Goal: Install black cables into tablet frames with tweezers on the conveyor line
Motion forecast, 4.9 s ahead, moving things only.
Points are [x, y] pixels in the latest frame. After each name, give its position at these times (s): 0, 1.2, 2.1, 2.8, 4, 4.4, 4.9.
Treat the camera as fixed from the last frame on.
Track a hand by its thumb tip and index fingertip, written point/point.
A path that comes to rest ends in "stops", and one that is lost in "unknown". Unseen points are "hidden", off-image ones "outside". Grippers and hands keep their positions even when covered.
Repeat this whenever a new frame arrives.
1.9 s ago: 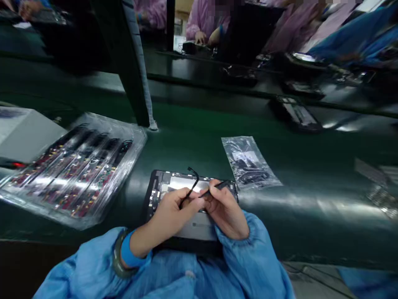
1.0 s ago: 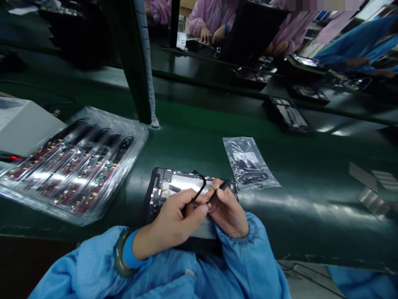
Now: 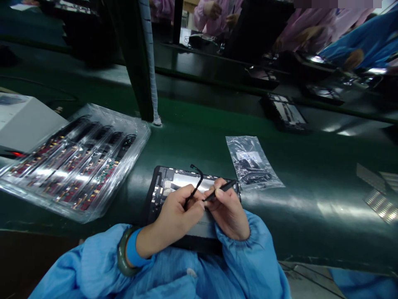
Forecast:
black flex cable: [198, 184] [182, 178] [197, 184] [192, 190] [199, 175] [203, 178] [207, 183]
black tweezers: [221, 189] [230, 170] [220, 181] [212, 207] [202, 194] [199, 194] [212, 203]
left hand: [205, 203]/[200, 206] [194, 183]/[193, 182] [203, 195]/[204, 202] [185, 188]/[187, 193] [191, 182]/[194, 179] [188, 182]/[197, 182] [188, 182]/[203, 180]
right hand: [216, 191]/[216, 189] [216, 166]/[224, 168] [204, 175]/[199, 175] [199, 198]/[197, 202] [216, 185]/[205, 178] [211, 188]/[203, 178] [228, 196]/[215, 187]

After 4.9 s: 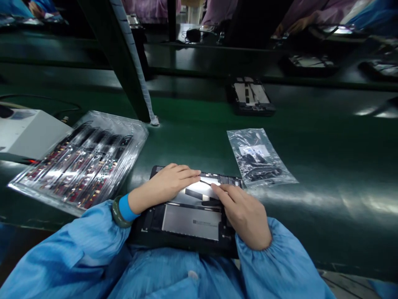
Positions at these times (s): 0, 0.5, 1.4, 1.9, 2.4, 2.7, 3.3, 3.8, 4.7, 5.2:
open tablet frame: [192, 207] [192, 207] [192, 207] [194, 211] [160, 168] [161, 169] [158, 168] [181, 197] [266, 93] [241, 74]
black foam pad: [185, 248] [185, 248] [185, 248] [203, 252] [204, 219] [200, 218] [202, 217] [210, 227] [263, 107] [239, 91]
black tweezers: [210, 202] [211, 202] [211, 201] [261, 222] [254, 219] [253, 219] [256, 224] [275, 214] [275, 145] [275, 103]
left hand: [186, 181]/[201, 178] [184, 182]/[200, 180] [183, 185]/[199, 181] [190, 173]/[185, 173] [188, 195]/[182, 203] [186, 194]/[182, 201] [186, 191]/[181, 199] [168, 159]/[168, 172] [120, 179]/[121, 163] [91, 172]/[96, 162]
right hand: [226, 194]/[213, 186] [227, 191]/[214, 183] [225, 193]/[217, 184] [250, 212]/[241, 211] [235, 213]/[229, 198] [234, 213]/[229, 197] [237, 220]/[231, 198] [270, 206]/[239, 191] [307, 97]/[299, 105] [255, 107]/[245, 108]

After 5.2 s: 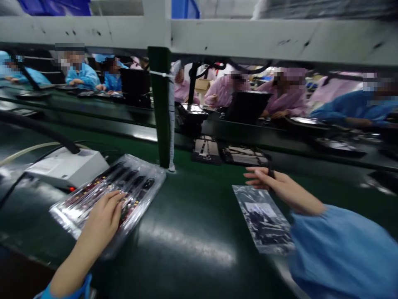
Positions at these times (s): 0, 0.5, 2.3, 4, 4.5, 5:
black tweezers: [269, 173] [195, 257] [202, 234] [227, 205] [218, 216] [223, 232]
black flex cable: hidden hidden hidden hidden [200, 204] [197, 212]
left hand: [123, 204]/[126, 196] [117, 204]/[115, 197] unknown
right hand: [254, 173]/[247, 171] [182, 253]/[176, 258] [198, 227]/[189, 221] [220, 205]/[223, 201] [211, 213]/[215, 209] [218, 224]/[214, 220]

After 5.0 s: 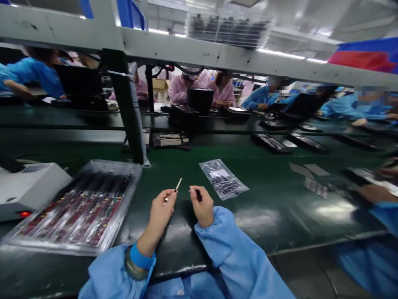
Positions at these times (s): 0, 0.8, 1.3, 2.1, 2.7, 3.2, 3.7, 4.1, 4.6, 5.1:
black tweezers: [198, 194] [183, 201] [101, 260] [259, 198] [258, 200] [257, 200] [258, 200] [200, 193] [186, 196] [186, 198]
black flex cable: [177, 187] [176, 201] [170, 198] [159, 193] [161, 193] [164, 194] [165, 193] [172, 192] stops
left hand: [178, 191]/[177, 192] [177, 203]/[182, 200] unknown
right hand: [193, 190]/[190, 189] [182, 198]/[181, 198] [101, 255]/[100, 260] [262, 188]/[247, 190] [245, 193]/[248, 194] [245, 193]/[248, 195] [245, 193]/[248, 196] [199, 190]/[198, 192] [189, 191]/[186, 193] [188, 193]/[186, 196]

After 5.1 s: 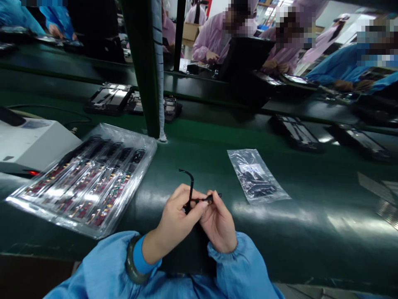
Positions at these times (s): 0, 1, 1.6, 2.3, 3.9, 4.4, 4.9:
black tweezers: [208, 199] [210, 201] [237, 192] [328, 188] [325, 176] [336, 187] [255, 182]
black flex cable: [191, 188] [194, 189] [184, 185] [247, 169] hidden hidden hidden
open tablet frame: [296, 133] [296, 133] [296, 133] [296, 133] hidden hidden [233, 233]
black foam pad: hidden hidden hidden [319, 142] hidden hidden [284, 294]
left hand: [203, 202]/[206, 198] [206, 209]/[207, 203] [200, 197]/[201, 194] [259, 168]/[263, 165] unknown
right hand: [213, 194]/[208, 194] [212, 194]/[207, 198] [242, 188]/[236, 188] [320, 181]/[322, 181] [323, 168]/[319, 169] [333, 174]/[325, 178] [245, 182]/[236, 181]

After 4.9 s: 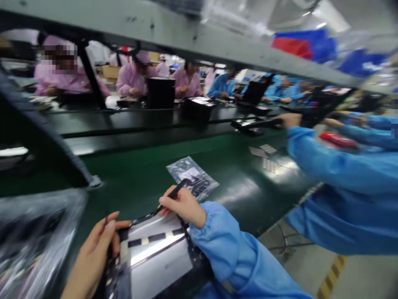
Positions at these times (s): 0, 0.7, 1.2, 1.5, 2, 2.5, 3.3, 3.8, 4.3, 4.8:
black tweezers: [174, 193] [169, 199] [157, 204] [144, 218] [141, 244] [207, 197] [167, 221] [159, 232] [157, 235] [172, 236]
black flex cable: hidden [109, 226] [126, 221] [127, 221] [128, 236] [191, 211] [155, 214] [156, 214] [158, 215] [163, 219]
black foam pad: [196, 281] outside outside stops
right hand: [161, 199]/[165, 198] [155, 203]/[162, 204] [145, 207]/[143, 208] [130, 221]/[131, 225] [133, 235]/[135, 242] [191, 193]/[200, 199] [172, 212]/[162, 211] [168, 217]/[159, 215] [165, 220]/[159, 218] [178, 221]/[168, 219]

